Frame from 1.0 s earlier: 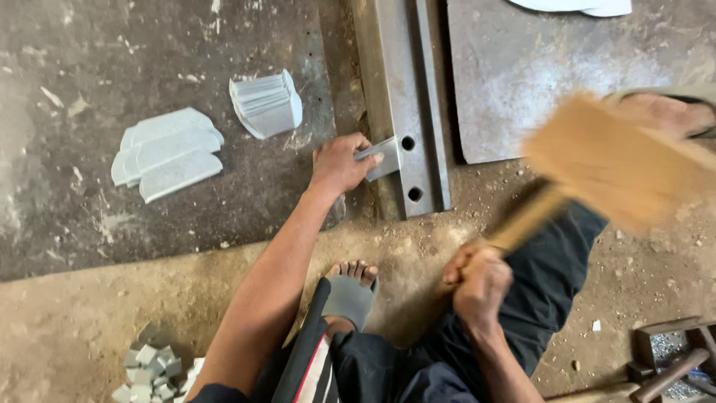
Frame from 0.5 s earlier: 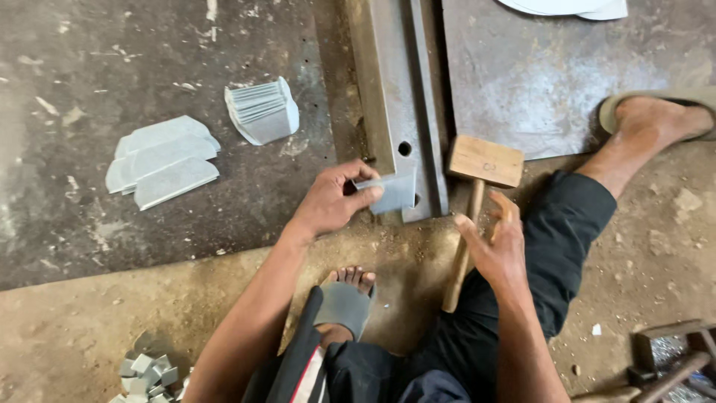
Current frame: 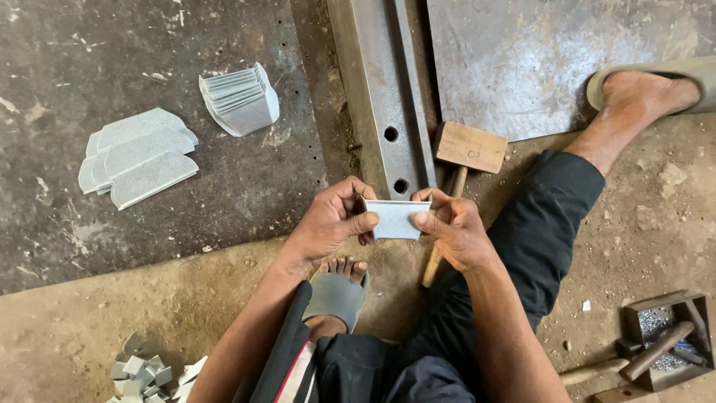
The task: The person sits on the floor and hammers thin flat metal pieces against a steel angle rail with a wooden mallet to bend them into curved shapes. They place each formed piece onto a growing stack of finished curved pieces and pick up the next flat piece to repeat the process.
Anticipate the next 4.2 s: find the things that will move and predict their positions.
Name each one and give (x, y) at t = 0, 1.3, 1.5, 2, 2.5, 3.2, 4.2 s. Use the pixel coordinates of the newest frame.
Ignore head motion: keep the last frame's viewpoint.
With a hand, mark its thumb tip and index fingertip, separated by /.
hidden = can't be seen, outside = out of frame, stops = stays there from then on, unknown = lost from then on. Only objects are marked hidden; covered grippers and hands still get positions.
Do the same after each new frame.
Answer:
wooden mallet: (464, 168) (466, 161) (468, 154) (432, 148) (509, 144) (505, 158) (479, 155)
small bent sheet metal piece: (396, 218) (370, 143) (374, 143) (373, 148) stops
left hand: (376, 216)/(374, 204) (360, 151)/(369, 137) (364, 152)/(373, 130) (364, 155)/(369, 133) stops
right hand: (419, 217)/(416, 207) (443, 211)/(445, 218) (450, 225)/(440, 245) (434, 239)/(430, 258) (457, 234)/(447, 250) (460, 258)/(445, 278) (448, 238)/(437, 260)

